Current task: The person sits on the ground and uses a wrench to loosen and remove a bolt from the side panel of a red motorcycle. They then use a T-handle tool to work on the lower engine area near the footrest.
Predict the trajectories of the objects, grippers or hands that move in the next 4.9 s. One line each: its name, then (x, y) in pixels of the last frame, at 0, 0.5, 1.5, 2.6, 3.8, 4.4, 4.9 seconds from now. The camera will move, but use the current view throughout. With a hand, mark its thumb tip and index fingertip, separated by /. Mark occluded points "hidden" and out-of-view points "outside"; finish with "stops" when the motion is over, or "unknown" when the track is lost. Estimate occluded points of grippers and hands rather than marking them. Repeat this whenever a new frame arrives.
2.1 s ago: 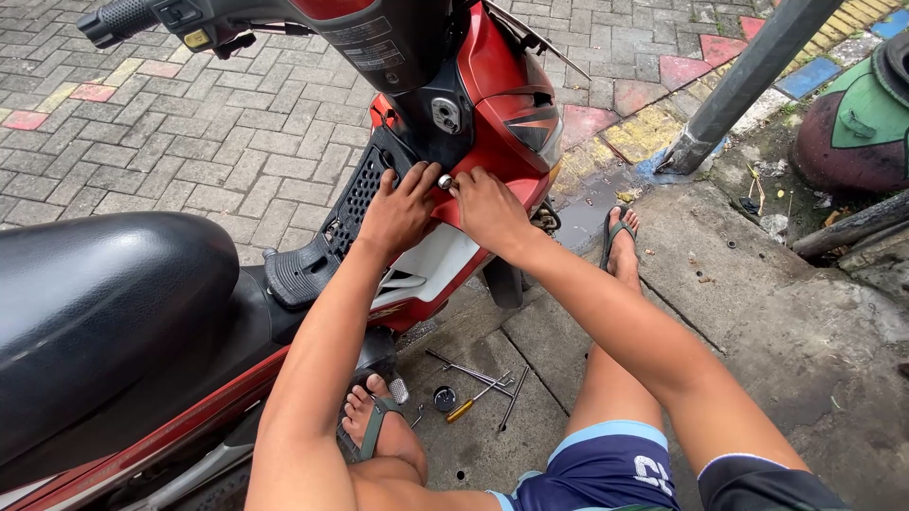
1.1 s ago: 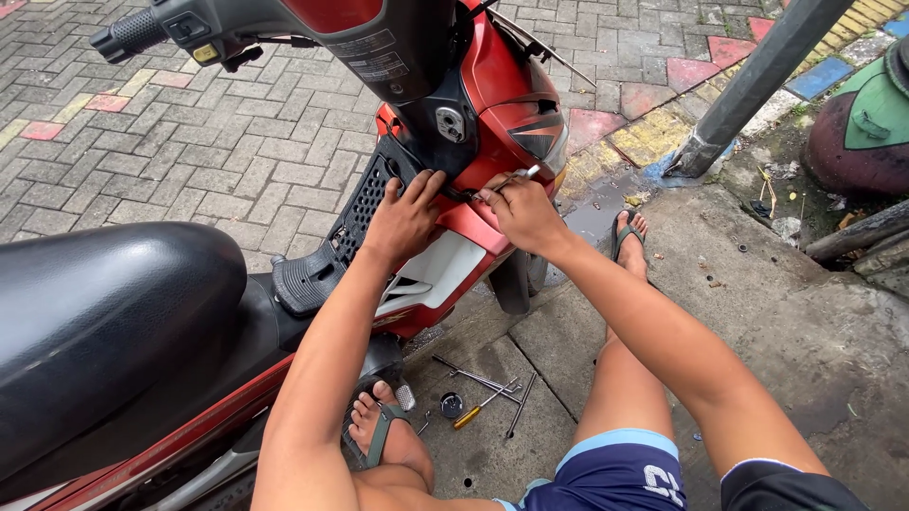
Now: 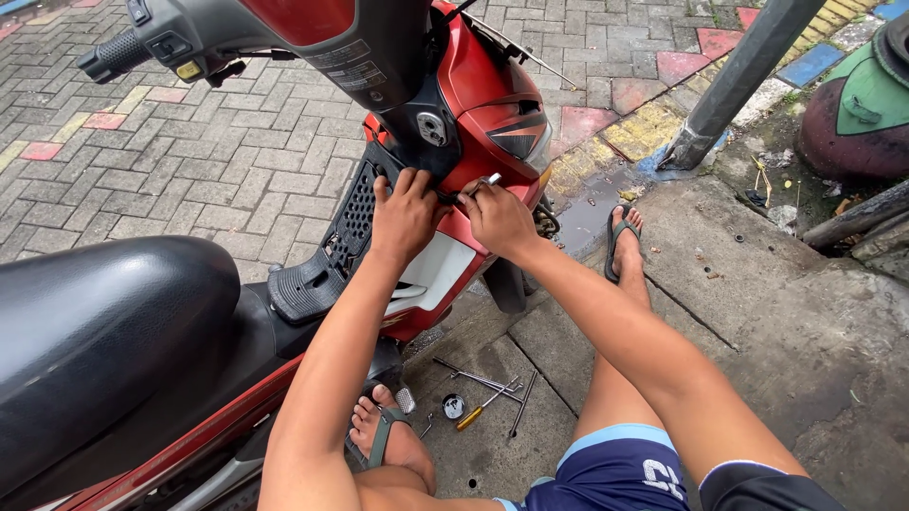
silver socket wrench: (474, 189) (474, 184) (477, 176) (423, 245) (501, 197) stops
right hand: (464, 198)/(469, 202) (462, 195)/(469, 195) (464, 188)/(470, 195) (445, 221)/(448, 223) (479, 204)/(472, 202) stops

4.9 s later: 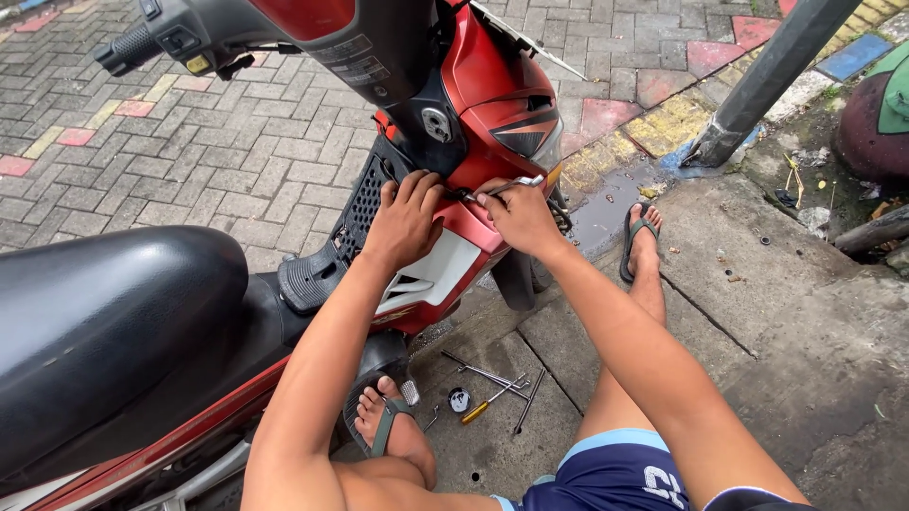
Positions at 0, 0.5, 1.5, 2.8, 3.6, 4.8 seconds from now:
silver socket wrench: (506, 187) (483, 180) (428, 248) (526, 190) (507, 196) (424, 244)
left hand: (441, 218)/(438, 190) (434, 219)/(440, 192) (430, 208)/(435, 202) (454, 220)/(461, 191) (438, 218)/(456, 191) (424, 210)/(446, 191)
right hand: (485, 201)/(477, 198) (471, 194)/(469, 197) (454, 217)/(457, 222) (497, 200)/(492, 202) (486, 205)/(482, 204) (462, 216)/(464, 221)

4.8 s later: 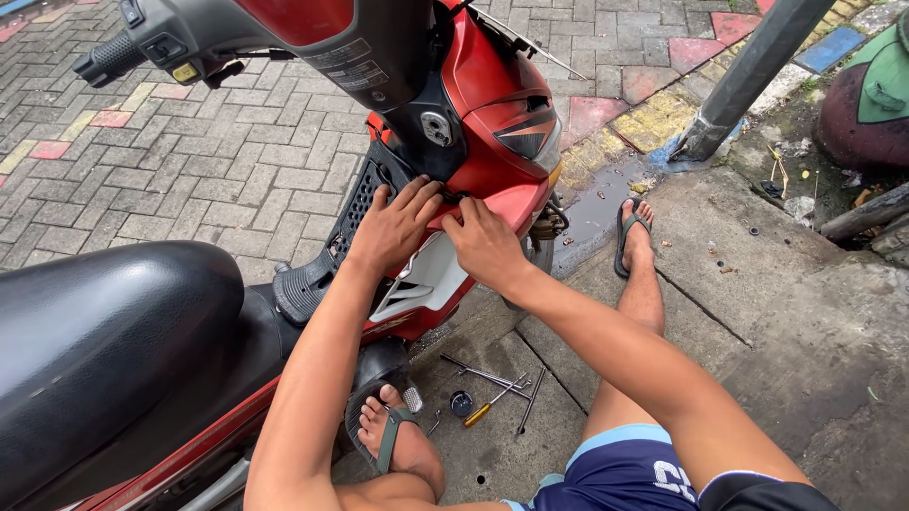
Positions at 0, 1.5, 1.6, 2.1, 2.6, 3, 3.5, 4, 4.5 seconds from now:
silver socket wrench: (418, 250) (473, 193) (458, 201) (417, 256) (520, 214) (514, 198) (506, 193) (501, 191) (483, 202)
left hand: (416, 215)/(438, 195) (431, 203)/(446, 190) (425, 207)/(444, 190) (428, 216)/(444, 194) (459, 206)/(447, 188) (456, 204)/(442, 188) (453, 211)/(439, 192) (441, 202)/(441, 192) (443, 213)/(438, 192)
right hand: (455, 220)/(457, 225) (464, 201)/(465, 202) (462, 205)/(463, 202) (445, 224)/(450, 226) (488, 209)/(488, 216) (486, 206)/(484, 212) (481, 207)/(478, 210) (477, 203)/(473, 203) (464, 205)/(472, 210)

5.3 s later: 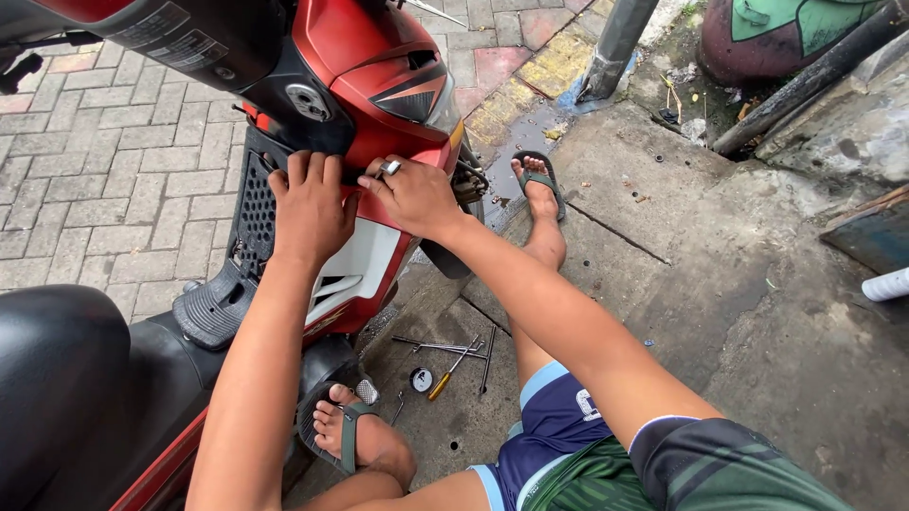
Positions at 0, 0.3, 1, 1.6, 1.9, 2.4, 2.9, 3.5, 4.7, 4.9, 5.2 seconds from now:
silver socket wrench: (384, 170) (384, 169) (384, 166) (398, 158) (394, 159) (395, 151) (356, 160) (346, 245) (389, 162) (374, 165) (352, 194)
left hand: (356, 196)/(338, 170) (356, 194)/(337, 170) (356, 190)/(336, 169) (346, 185)/(338, 173) (342, 183)/(340, 172) (350, 186)/(341, 171) (348, 184)/(340, 171) (343, 186)/(344, 173) (349, 189)/(346, 172) stops
right hand: (363, 180)/(373, 180) (363, 180)/(374, 182) (363, 176)/(383, 194) (372, 174)/(384, 188) (374, 174)/(374, 183) (376, 171)/(375, 176) (357, 175)/(367, 167) (362, 206)/(372, 211) (368, 177)/(388, 193) (366, 180)/(377, 187) (365, 190)/(367, 186)

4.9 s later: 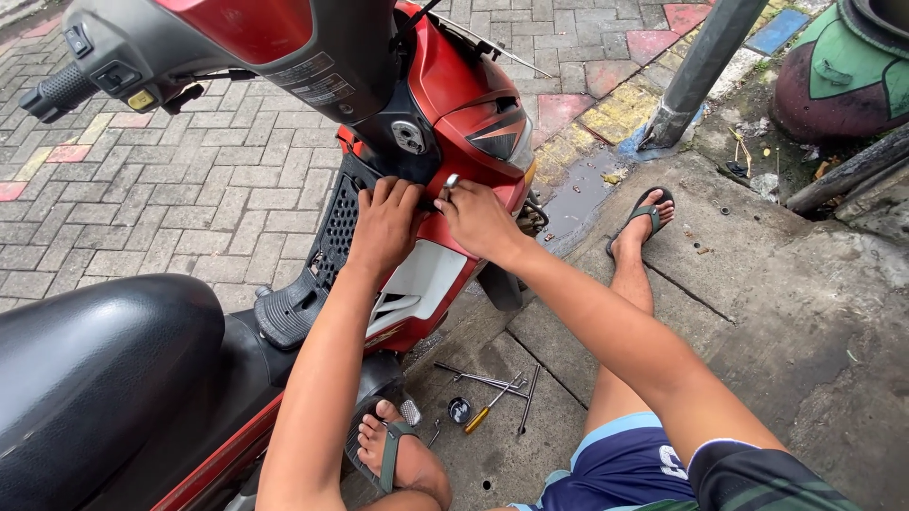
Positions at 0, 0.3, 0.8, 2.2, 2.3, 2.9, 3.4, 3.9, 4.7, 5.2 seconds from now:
silver socket wrench: (447, 189) (423, 214) (412, 260) (498, 202) (493, 201) (469, 195) (422, 234) (403, 264) (488, 207) (477, 197)
right hand: (440, 202)/(447, 209) (436, 211)/(437, 208) (432, 228)/(437, 228) (469, 209)/(462, 217) (468, 209)/(460, 214) (449, 205)/(449, 211) (446, 221)/(442, 217) (429, 227)/(435, 236) (464, 217)/(456, 215) (459, 214)/(452, 211)

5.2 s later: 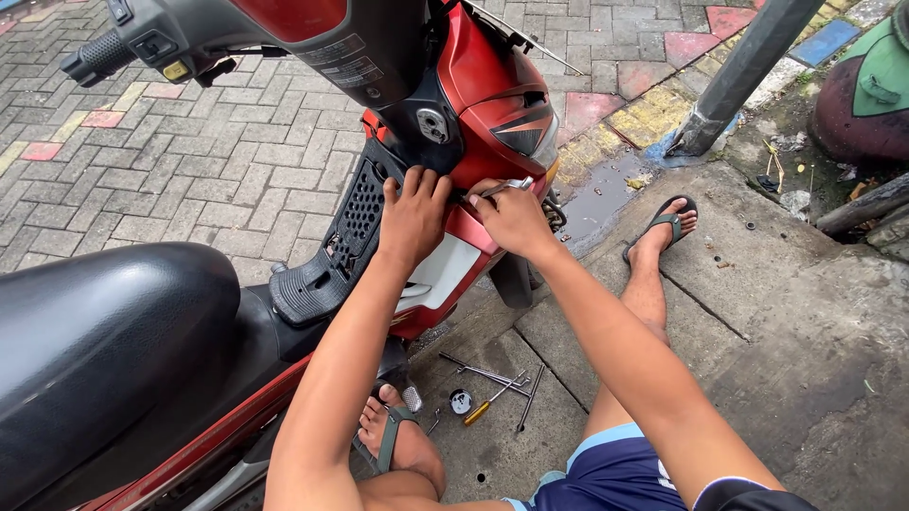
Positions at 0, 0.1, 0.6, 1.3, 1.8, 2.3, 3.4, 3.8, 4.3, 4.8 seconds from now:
silver socket wrench: (497, 189) (492, 189) (428, 212) (488, 208) (497, 179) (492, 186) (485, 190) (483, 191) (490, 186) (494, 186)
left hand: (439, 196)/(444, 184) (439, 195)/(446, 184) (447, 201)/(444, 184) (441, 204)/(445, 186) (443, 203)/(443, 185) (440, 199)/(445, 185) (434, 208)/(441, 189) stops
right hand: (477, 205)/(470, 201) (473, 201)/(468, 199) (452, 208)/(455, 203) (468, 202)/(469, 210) stops

